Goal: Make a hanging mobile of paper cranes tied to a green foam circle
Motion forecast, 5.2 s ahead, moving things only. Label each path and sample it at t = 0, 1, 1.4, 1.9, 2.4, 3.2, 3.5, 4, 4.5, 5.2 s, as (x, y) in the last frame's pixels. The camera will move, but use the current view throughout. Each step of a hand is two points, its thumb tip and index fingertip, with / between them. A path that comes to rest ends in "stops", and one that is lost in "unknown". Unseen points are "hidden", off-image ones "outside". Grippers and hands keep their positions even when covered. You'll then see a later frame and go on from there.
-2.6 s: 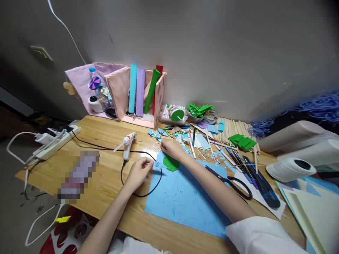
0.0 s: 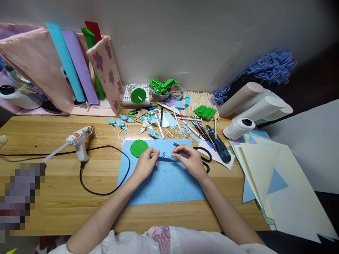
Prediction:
right hand: (173, 154)/(174, 152) (169, 158)/(168, 156) (186, 137)/(185, 137) (181, 133)/(180, 135) (182, 136)/(181, 138) (168, 157)/(166, 157) (168, 156)/(166, 157) (166, 157)/(165, 158) (168, 154)/(166, 153) (168, 154)/(165, 153)

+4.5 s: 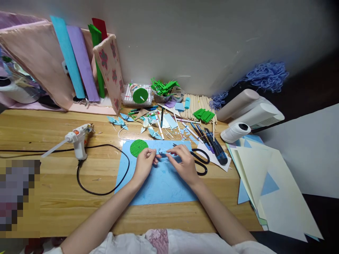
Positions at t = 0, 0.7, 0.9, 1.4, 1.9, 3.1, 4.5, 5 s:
blue paper crane: (161, 152) (163, 153) (164, 154) (163, 153) (163, 152) (161, 153) (114, 125) (114, 126)
left hand: (158, 149)/(157, 154) (165, 155)/(163, 156) (164, 155)/(164, 158) (163, 156)/(165, 158) (163, 156)/(165, 159) (161, 153)/(161, 157) (103, 129)/(102, 129) (78, 158)/(71, 157)
right hand: (168, 155)/(167, 153) (169, 154)/(165, 153) (168, 154)/(165, 154) (168, 155)/(165, 153) (168, 154)/(165, 154) (173, 153)/(172, 150) (128, 120)/(123, 120) (86, 157)/(89, 146)

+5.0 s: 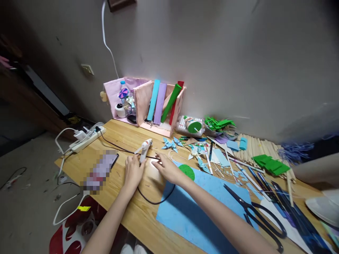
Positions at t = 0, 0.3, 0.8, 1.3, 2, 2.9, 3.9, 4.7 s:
white hot glue gun: (145, 148) (145, 148) (181, 152) (249, 188) (229, 204) (230, 204) (236, 200) hidden
light blue patterned paper crane: (203, 166) (203, 166) (203, 166) (203, 163) (189, 172) (192, 175) (177, 154) (130, 175)
left hand: (144, 160)/(139, 157) (140, 161)/(143, 160) (171, 172)/(174, 165) (202, 156)/(198, 159) (191, 168)/(186, 172) (194, 172)/(189, 175) (174, 153)/(172, 155) (112, 183)/(113, 185)
right hand: (154, 161)/(154, 154) (141, 154)/(141, 153) (174, 158)/(168, 154) (243, 193)/(230, 186) (228, 215)/(217, 218) (228, 216)/(219, 222) (234, 212)/(215, 196) unknown

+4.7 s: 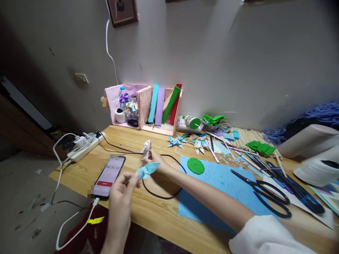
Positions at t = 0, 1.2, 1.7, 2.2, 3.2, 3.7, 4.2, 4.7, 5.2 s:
light blue patterned paper crane: (148, 169) (243, 183) (240, 181) (238, 180) (232, 182) (234, 180) (236, 178) (238, 180) (235, 181)
short white string: hidden hidden hidden (218, 148) (196, 137) (248, 157) (250, 175) (242, 183) hidden
left hand: (137, 174)/(136, 178) (231, 178)/(226, 184) (229, 177)/(227, 182) (227, 175)/(227, 183) (221, 176)/(224, 183) (222, 175)/(224, 181) (226, 177)/(225, 179) (227, 180)/(227, 182) (227, 181)/(228, 182)

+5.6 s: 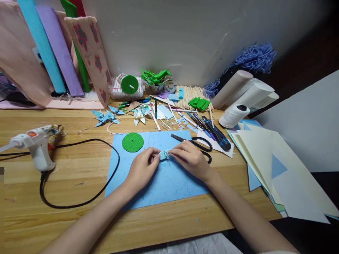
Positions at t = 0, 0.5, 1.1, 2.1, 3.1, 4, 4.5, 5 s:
right hand: (173, 156)/(168, 153) (173, 158)/(170, 153) (173, 155)/(172, 156) (176, 122)/(175, 124) (179, 120)/(179, 121) (180, 132)/(179, 133) (172, 154)/(172, 155) (169, 153)/(170, 156)

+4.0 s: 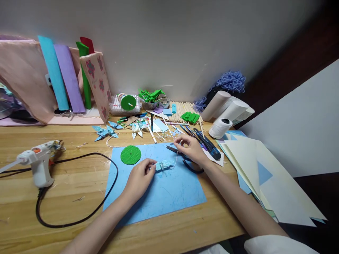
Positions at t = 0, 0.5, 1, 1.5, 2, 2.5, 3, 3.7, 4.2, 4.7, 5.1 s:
light blue patterned paper crane: (164, 165) (161, 166) (161, 165) (161, 167) (163, 162) (162, 162) (161, 170) (162, 172) stops
right hand: (174, 144)/(174, 145) (168, 165)/(169, 167) (166, 165)/(166, 167) (167, 166)/(167, 169) (167, 166)/(168, 165) (168, 165)/(166, 165) (167, 169)/(166, 170) stops

